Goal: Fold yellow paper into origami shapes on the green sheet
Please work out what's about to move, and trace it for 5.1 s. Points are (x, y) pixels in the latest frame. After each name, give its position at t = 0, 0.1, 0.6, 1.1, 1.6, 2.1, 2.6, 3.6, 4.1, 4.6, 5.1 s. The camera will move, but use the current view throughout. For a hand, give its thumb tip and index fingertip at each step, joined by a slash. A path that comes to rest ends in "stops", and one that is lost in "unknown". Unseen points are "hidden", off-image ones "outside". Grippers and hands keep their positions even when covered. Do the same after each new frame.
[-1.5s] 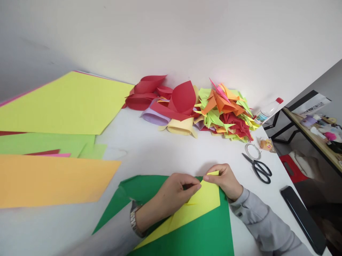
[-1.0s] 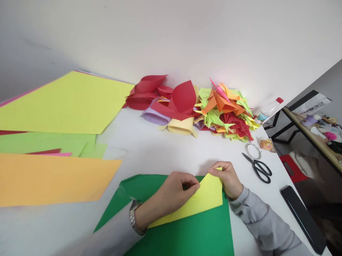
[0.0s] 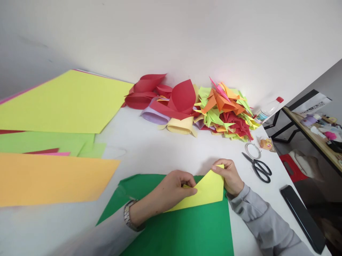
yellow folded origami paper: (206, 192) (206, 193) (205, 193) (206, 193) (206, 194) (206, 194) (197, 210) (205, 206) (209, 177) (203, 197) (203, 197)
left hand: (199, 190)/(193, 195) (199, 189)/(192, 195) (198, 189)/(190, 196) (198, 189)/(189, 196) (198, 188)/(190, 196) (199, 189)/(189, 195) (194, 198)/(188, 204) (196, 199)/(187, 205) (194, 179)/(192, 175) (198, 192)/(196, 196) (196, 199)/(186, 204)
right hand: (210, 168)/(213, 170) (210, 168)/(213, 170) (207, 173)/(211, 172) (212, 164)/(212, 171) (208, 173)/(210, 172) (212, 164)/(212, 169) (201, 195)/(203, 200) (216, 179)/(214, 179) (217, 160)/(218, 157) (204, 188)/(209, 196) (201, 190)/(205, 195)

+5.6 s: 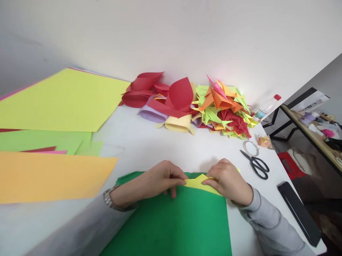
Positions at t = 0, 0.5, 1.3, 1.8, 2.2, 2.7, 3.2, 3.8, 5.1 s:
yellow folded origami paper: (201, 183) (207, 185) (202, 182) (199, 180) (199, 181) (202, 185) (205, 191) (202, 181) (208, 186)
left hand: (189, 184)/(186, 191) (185, 183)/(177, 188) (190, 182)/(190, 182) (189, 182)/(187, 189) (190, 181)/(187, 190) (189, 182)/(188, 193) (194, 185)/(192, 194) (187, 184)/(192, 189) (187, 181)/(195, 181)
right hand: (200, 184)/(209, 183) (204, 183)/(207, 181) (199, 181)/(201, 172) (201, 181)/(202, 176) (201, 181)/(206, 184) (204, 200)/(207, 181) (208, 204)/(211, 186) (213, 188)/(210, 187) (203, 175)/(199, 172)

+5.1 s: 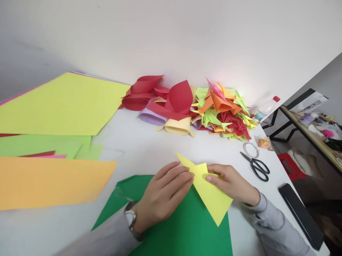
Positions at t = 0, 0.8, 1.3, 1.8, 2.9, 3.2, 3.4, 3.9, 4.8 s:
yellow folded origami paper: (208, 189) (204, 174) (201, 177) (199, 178) (211, 172) stops
left hand: (188, 184)/(196, 185) (192, 183)/(195, 187) (189, 181)/(195, 183) (191, 177)/(193, 182) (186, 189)/(180, 195) (182, 191)/(177, 196) (181, 189)/(177, 194) (177, 189)/(177, 190) (174, 186)/(172, 189)
right hand: (203, 178)/(199, 176) (205, 179)/(207, 184) (201, 181)/(205, 175) (201, 180)/(203, 175) (200, 186)/(196, 181) (199, 189)/(195, 182) (197, 188)/(193, 180) (196, 190)/(193, 180) (196, 190)/(193, 182)

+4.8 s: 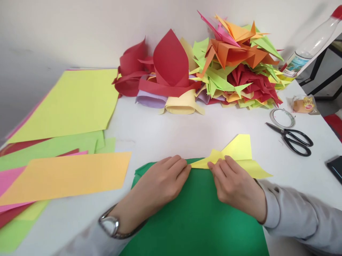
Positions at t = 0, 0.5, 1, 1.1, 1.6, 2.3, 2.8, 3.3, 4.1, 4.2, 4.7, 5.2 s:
left hand: (187, 171)/(188, 172) (184, 170)/(184, 172) (185, 170)/(187, 169) (187, 171)/(189, 170) (188, 168)/(188, 168) (190, 169)/(190, 168) (186, 168)/(186, 168) (180, 166)/(181, 167) (214, 201)/(204, 174) (214, 201)/(205, 174) (212, 201)/(205, 174) (214, 201)/(202, 170)
right hand: (214, 174)/(209, 165) (213, 173)/(212, 167) (215, 171)/(215, 171) (215, 171)/(215, 171) (214, 172)/(209, 164) (212, 171)/(210, 169) (212, 170)/(211, 169) (213, 170)/(208, 167) (214, 173)/(203, 162) stops

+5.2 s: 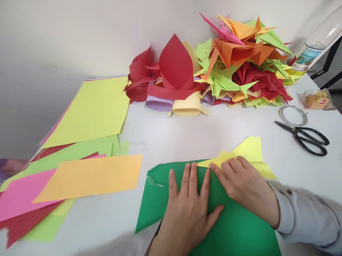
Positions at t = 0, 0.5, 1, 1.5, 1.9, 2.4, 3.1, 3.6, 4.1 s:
left hand: (223, 202)/(210, 171) (222, 202)/(205, 172) (221, 202)/(205, 170) (215, 195)/(205, 169) (218, 198)/(207, 171) (219, 193)/(209, 168) (219, 192)/(213, 166) (223, 191)/(218, 169) (230, 190)/(222, 164)
right hand: (222, 176)/(211, 163) (222, 175)/(211, 164) (222, 175)/(211, 164) (220, 174)/(212, 163) (220, 174)/(213, 165) (224, 175)/(220, 169) (225, 174)/(221, 170) (231, 176)/(225, 165) (240, 177)/(232, 161)

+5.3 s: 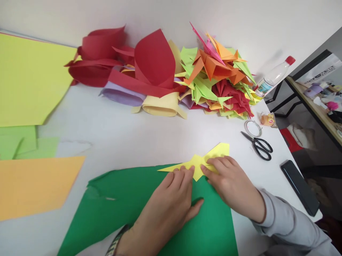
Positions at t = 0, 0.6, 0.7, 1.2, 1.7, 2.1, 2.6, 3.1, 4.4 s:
left hand: (198, 196)/(193, 171) (197, 196)/(198, 169) (197, 196)/(197, 168) (197, 194)/(197, 168) (198, 194)/(197, 169) (197, 194)/(197, 169) (196, 195)/(196, 170) (197, 193)/(197, 170) (195, 198)/(180, 173)
right hand: (207, 178)/(201, 168) (206, 178)/(201, 166) (205, 179)/(201, 165) (213, 180)/(224, 164) (202, 195)/(210, 165) (211, 190)/(221, 163) (216, 183)/(230, 161) (197, 192)/(200, 167) (194, 177)/(197, 181)

